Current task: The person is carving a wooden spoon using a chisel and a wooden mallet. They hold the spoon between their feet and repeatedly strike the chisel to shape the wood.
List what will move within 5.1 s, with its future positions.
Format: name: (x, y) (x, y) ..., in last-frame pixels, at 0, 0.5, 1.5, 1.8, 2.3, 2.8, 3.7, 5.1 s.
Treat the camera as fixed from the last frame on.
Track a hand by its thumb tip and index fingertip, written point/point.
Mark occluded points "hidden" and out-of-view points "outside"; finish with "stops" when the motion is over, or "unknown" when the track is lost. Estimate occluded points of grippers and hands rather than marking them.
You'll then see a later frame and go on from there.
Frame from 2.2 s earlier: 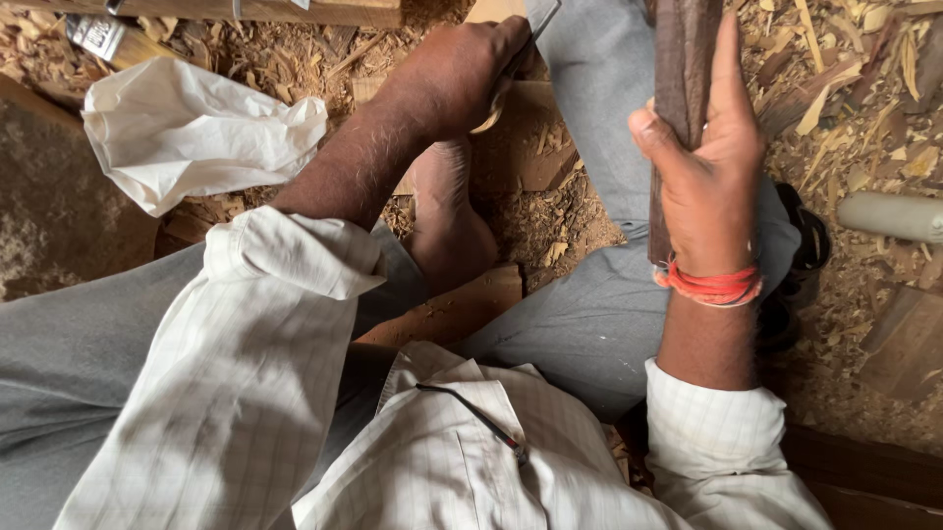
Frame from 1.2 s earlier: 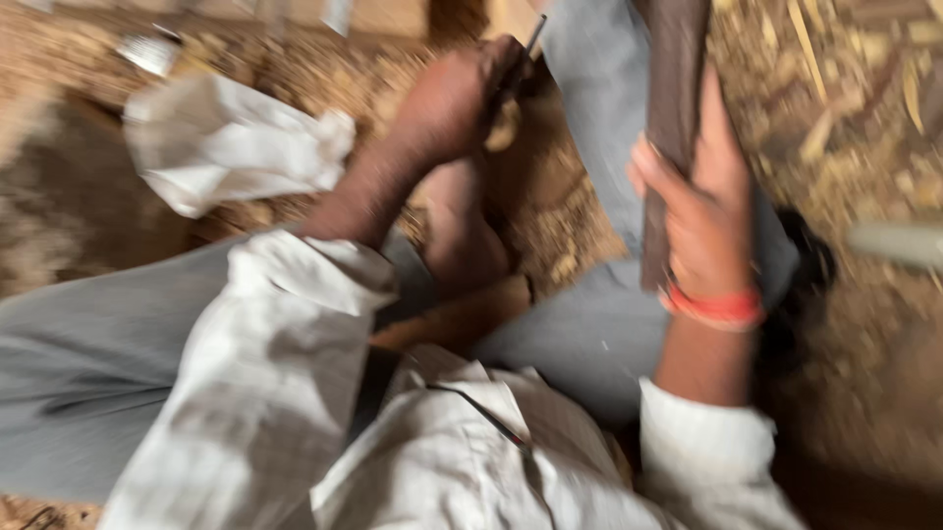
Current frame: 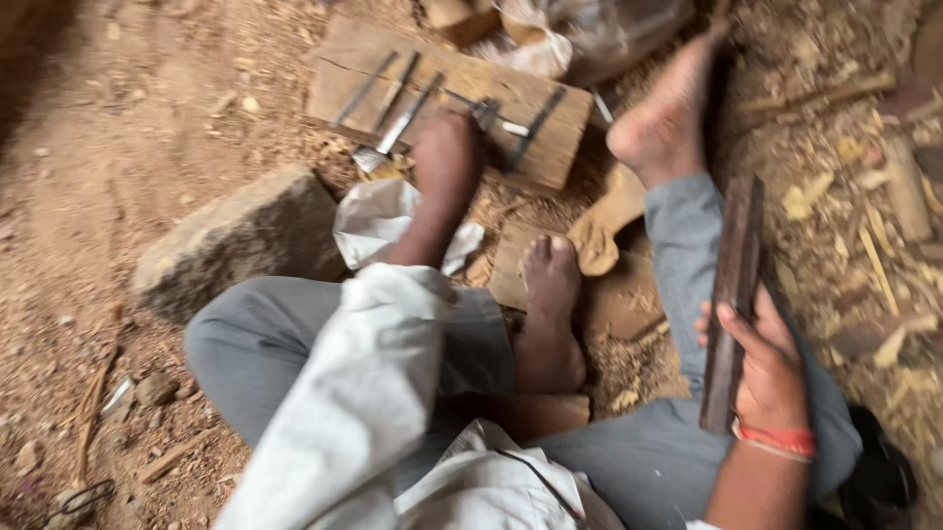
dark wooden mallet stick: (731, 302) (730, 306) (730, 308) (740, 288) (757, 275) (732, 251) (736, 248) (722, 253)
dark narrow steel chisel: (396, 90) (396, 90) (499, 113) (658, 197) (645, 211) (646, 212) (650, 209) (645, 217)
left hand: (470, 131)/(461, 139) (430, 106)/(430, 116) (512, 103)/(517, 95) (643, 211)/(645, 197) (630, 225)/(642, 205) (619, 226)/(636, 206) (614, 221)/(630, 204) (625, 227)/(646, 211)
right hand: (722, 307)/(727, 267) (720, 310)/(725, 270) (715, 320)/(737, 273) (713, 305)/(752, 256) (723, 274)/(785, 227) (711, 268)/(769, 211) (715, 274)/(756, 208) (716, 278)/(773, 215)

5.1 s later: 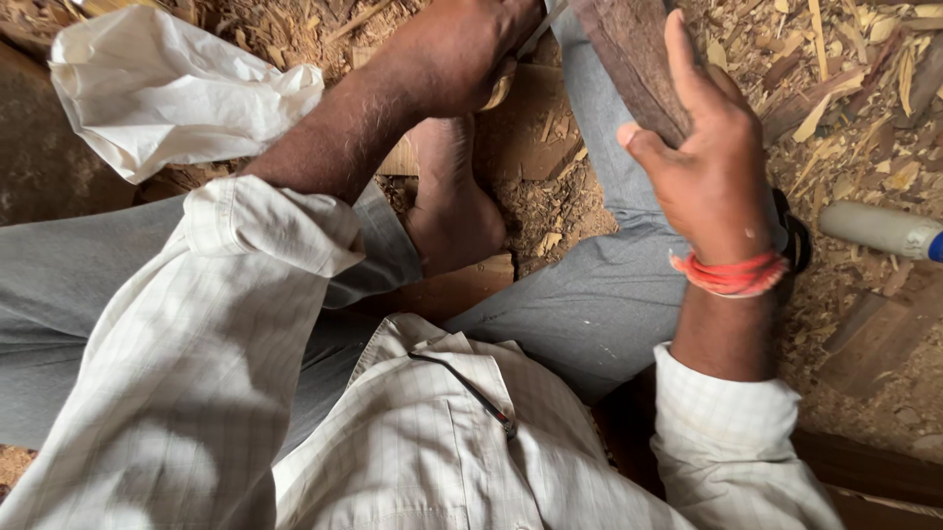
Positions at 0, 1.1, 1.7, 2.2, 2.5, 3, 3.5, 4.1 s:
dark wooden mallet stick: (641, 77) (639, 80) (663, 91) (688, 115) (705, 99) (674, 145) (666, 145) (669, 131)
dark narrow steel chisel: (530, 38) (526, 36) (470, 45) (387, 7) outside outside outside hidden
left hand: (507, 61)/(530, 30) (484, 73)/(498, 34) (474, 25)/(467, 19) (443, 7)/(435, 10) outside outside outside outside
right hand: (635, 115)/outside (623, 141)/(687, 38) (622, 134)/(695, 25) (664, 124)/(695, 53) (691, 134)/(688, 102) (660, 163)/(662, 116) (652, 160)/(655, 110) (652, 160)/(667, 92)

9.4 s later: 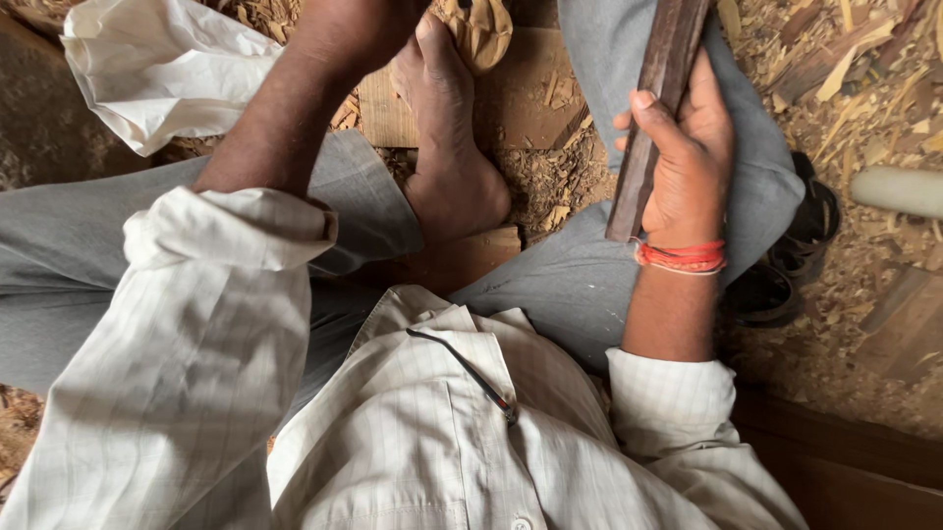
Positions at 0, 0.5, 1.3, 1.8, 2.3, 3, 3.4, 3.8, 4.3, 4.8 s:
dark wooden mallet stick: (657, 96) (659, 97) (657, 94) (646, 92) (641, 97) (641, 95) (631, 97) (630, 100) (632, 103) (733, 25)
thin steel chisel: hidden hidden outside outside outside outside outside outside outside (455, 83)
right hand: (637, 105)/(680, 30) (638, 105)/(680, 26) (634, 128)/(658, 56) (615, 131)/(645, 51) (618, 131)/(644, 56) (616, 129)/(648, 51) (606, 127)/(631, 53) (604, 131)/(639, 55) (604, 133)/(639, 59) (653, 160)/(783, 71)

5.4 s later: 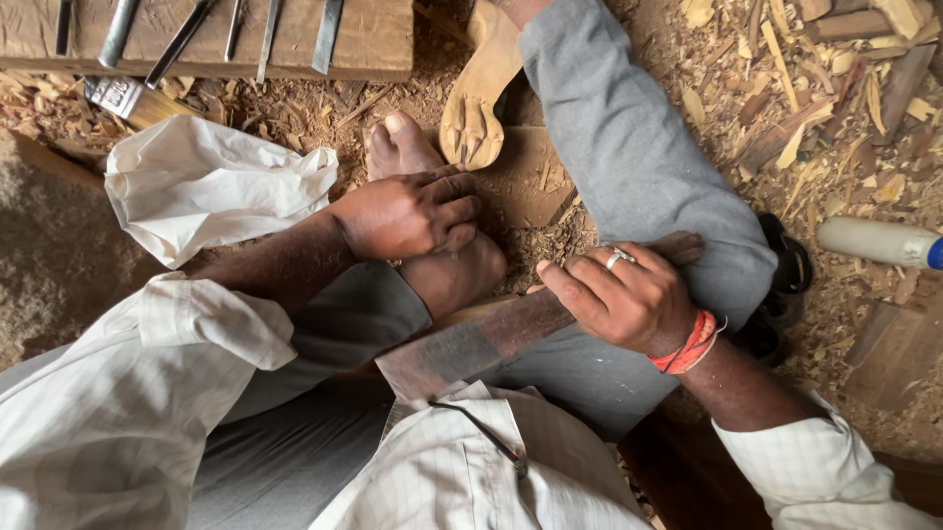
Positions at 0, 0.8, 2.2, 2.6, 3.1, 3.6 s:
dark wooden mallet stick: (533, 317) (535, 281) (537, 286) (531, 281) (537, 260) (535, 278)
left hand: (458, 234)/(467, 223) (458, 221)/(462, 217) (476, 228)/(467, 216) (464, 226)/(462, 216) (471, 206)/(473, 202) (476, 223)/(477, 209)
right hand: (565, 278)/(547, 259) (554, 242)/(548, 225) (553, 256)/(555, 235) (548, 247)/(544, 223) (556, 244)/(554, 222) (539, 249)/(554, 230)

